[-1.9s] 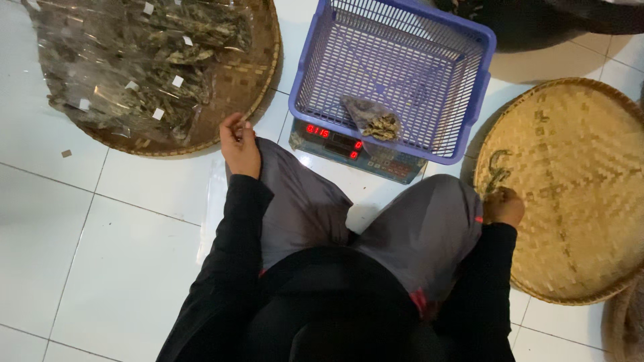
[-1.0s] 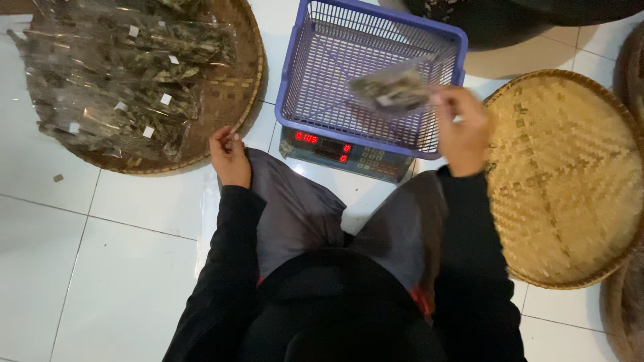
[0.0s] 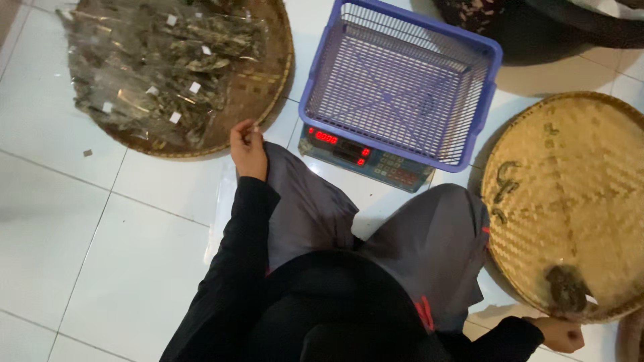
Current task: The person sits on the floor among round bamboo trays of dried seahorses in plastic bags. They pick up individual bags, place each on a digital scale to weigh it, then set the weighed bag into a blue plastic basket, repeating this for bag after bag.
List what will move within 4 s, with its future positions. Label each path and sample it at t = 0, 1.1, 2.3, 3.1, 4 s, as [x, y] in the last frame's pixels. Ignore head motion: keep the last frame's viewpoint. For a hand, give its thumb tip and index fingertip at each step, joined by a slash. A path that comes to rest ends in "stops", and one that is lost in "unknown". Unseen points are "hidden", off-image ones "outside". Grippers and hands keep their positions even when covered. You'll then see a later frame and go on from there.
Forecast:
clear bag of dried seahorses: [567, 289] [560, 255] stops
clear bag of dried seahorses: [153, 112] [152, 110] [383, 135] [384, 131] [403, 123]
left hand: [256, 129]/[251, 123] [138, 86]/[132, 81] [365, 159]/[380, 149] [249, 133]/[232, 123] [248, 134]/[233, 124]
right hand: [602, 329]/[589, 328] [583, 289]/[596, 288] [498, 211]/[500, 209] [521, 192]/[544, 185] [448, 132]/[451, 132]

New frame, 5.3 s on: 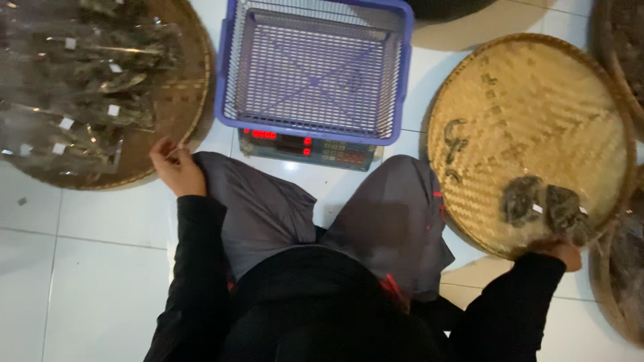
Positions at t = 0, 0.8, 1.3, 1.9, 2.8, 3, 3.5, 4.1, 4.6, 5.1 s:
clear bag of dried seahorses: [565, 212] [535, 202] stops
clear bag of dried seahorses: [99, 108] [99, 108] [93, 103] [112, 125] [311, 112] [308, 116] [310, 114] [310, 114] [308, 113] [416, 66]
left hand: [181, 145]/[167, 139] [67, 107]/[24, 99] [61, 87]/[38, 86] [86, 98]/[79, 97] [289, 147]/[301, 134] [290, 154]/[295, 140] [167, 133]/[153, 124] [169, 135]/[153, 128] [171, 134]/[155, 128] [169, 139]/[157, 133]
right hand: [601, 231]/[599, 237] [475, 203]/[486, 196] [464, 197]/[475, 193] [463, 195]/[467, 194] [461, 199]/[464, 196] [462, 199]/[465, 197] [464, 200]/[467, 197] [426, 159]/[435, 152] [323, 136]/[318, 128] [487, 86]/[484, 92]

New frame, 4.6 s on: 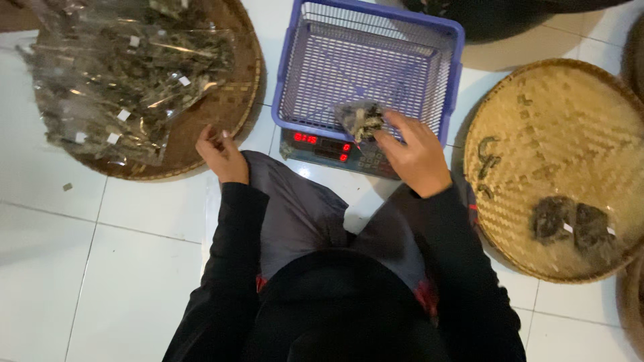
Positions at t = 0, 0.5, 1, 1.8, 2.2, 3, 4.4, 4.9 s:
clear bag of dried seahorses: [362, 120] [474, 82] outside [593, 216] [590, 230] stops
clear bag of dried seahorses: [176, 90] [176, 90] [176, 90] [176, 90] [176, 90] [182, 84] [370, 123] [373, 122]
left hand: [225, 132]/[211, 126] [222, 137]/[211, 130] [222, 136]/[212, 131] [192, 135]/[182, 130] [146, 100]/[142, 103] [154, 82]/[155, 85] [355, 156]/[370, 145] [216, 121]/[205, 110]
right hand: [383, 141]/[381, 134] [553, 103]/[549, 109] outside [616, 236]/[624, 235] [497, 202]/[505, 198] [488, 197]/[493, 195] [491, 198]/[494, 194] [496, 198]/[501, 196]

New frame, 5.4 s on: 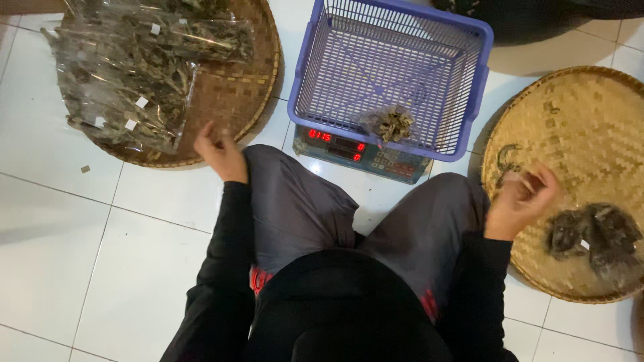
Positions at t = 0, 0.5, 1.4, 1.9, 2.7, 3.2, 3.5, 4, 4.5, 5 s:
clear bag of dried seahorses: [390, 125] [388, 119] [535, 250] [531, 243] [529, 232] stops
clear bag of dried seahorses: [135, 98] [135, 98] [135, 98] [135, 98] [135, 98] [141, 101] [178, 81] [397, 86] [379, 121] [379, 121]
left hand: [226, 130]/[212, 122] [246, 130]/[238, 121] [242, 132]/[240, 128] [236, 127]/[233, 122] [126, 85]/[78, 56] [123, 82]/[118, 83] [161, 79]/[159, 70] [366, 105]/[381, 97] [341, 158]/[345, 141] [246, 134]/[229, 122]
right hand: [507, 176]/[529, 169] [414, 132]/[420, 132] [552, 280]/[545, 284] [547, 276]/[547, 282] [504, 230]/[512, 232] [501, 224]/[505, 224] [501, 224]/[504, 225] [502, 227]/[507, 226] [501, 226]/[505, 226] [507, 221]/[513, 220]

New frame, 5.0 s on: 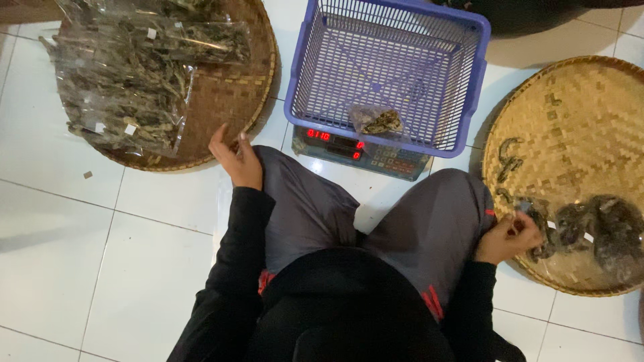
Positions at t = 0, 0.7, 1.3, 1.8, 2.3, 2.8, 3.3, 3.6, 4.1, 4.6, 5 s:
clear bag of dried seahorses: [377, 122] [377, 122] [377, 122] [377, 122] [377, 122] [377, 122] [377, 122] [377, 122] [385, 122] [600, 172] [564, 212]
loose dried seahorse: [506, 147] [507, 158] [508, 145] [377, 126] hidden hidden hidden hidden hidden hidden hidden
right hand: [511, 215]/[517, 214] [496, 163]/[507, 153] [496, 160]/[515, 148] [382, 139]/[374, 128] [440, 148]/[440, 146] [455, 166]/[462, 159] [432, 152]/[435, 147] [379, 139]/[383, 128] [420, 115]/[421, 116] outside [611, 229]/[608, 228]

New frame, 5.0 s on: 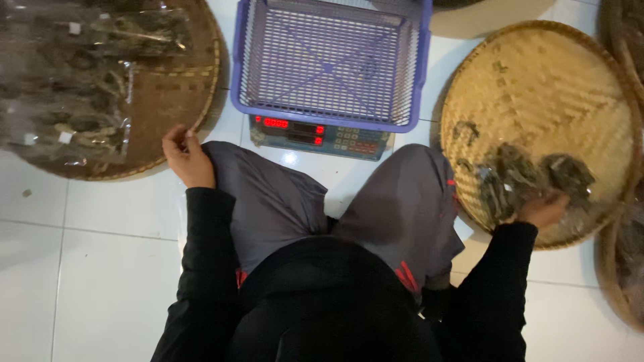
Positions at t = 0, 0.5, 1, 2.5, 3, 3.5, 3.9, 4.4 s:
clear bag of dried seahorses: [142, 33] [142, 33] [142, 33] [319, 42] [328, 107] [325, 103] stops
left hand: [189, 133]/[183, 128] [100, 128]/[68, 124] [73, 73]/[45, 55] [292, 18]/[298, 5] [311, 141]/[326, 127] [246, 121]/[229, 103] [192, 123]/[178, 114] [193, 120]/[180, 112]
right hand: [559, 183]/[556, 183] [546, 206]/[566, 200] [461, 181]/[470, 178] [459, 180]/[462, 178] [459, 182]/[462, 179] [465, 180]/[468, 177] [461, 137]/[475, 126] [445, 132]/[457, 123]

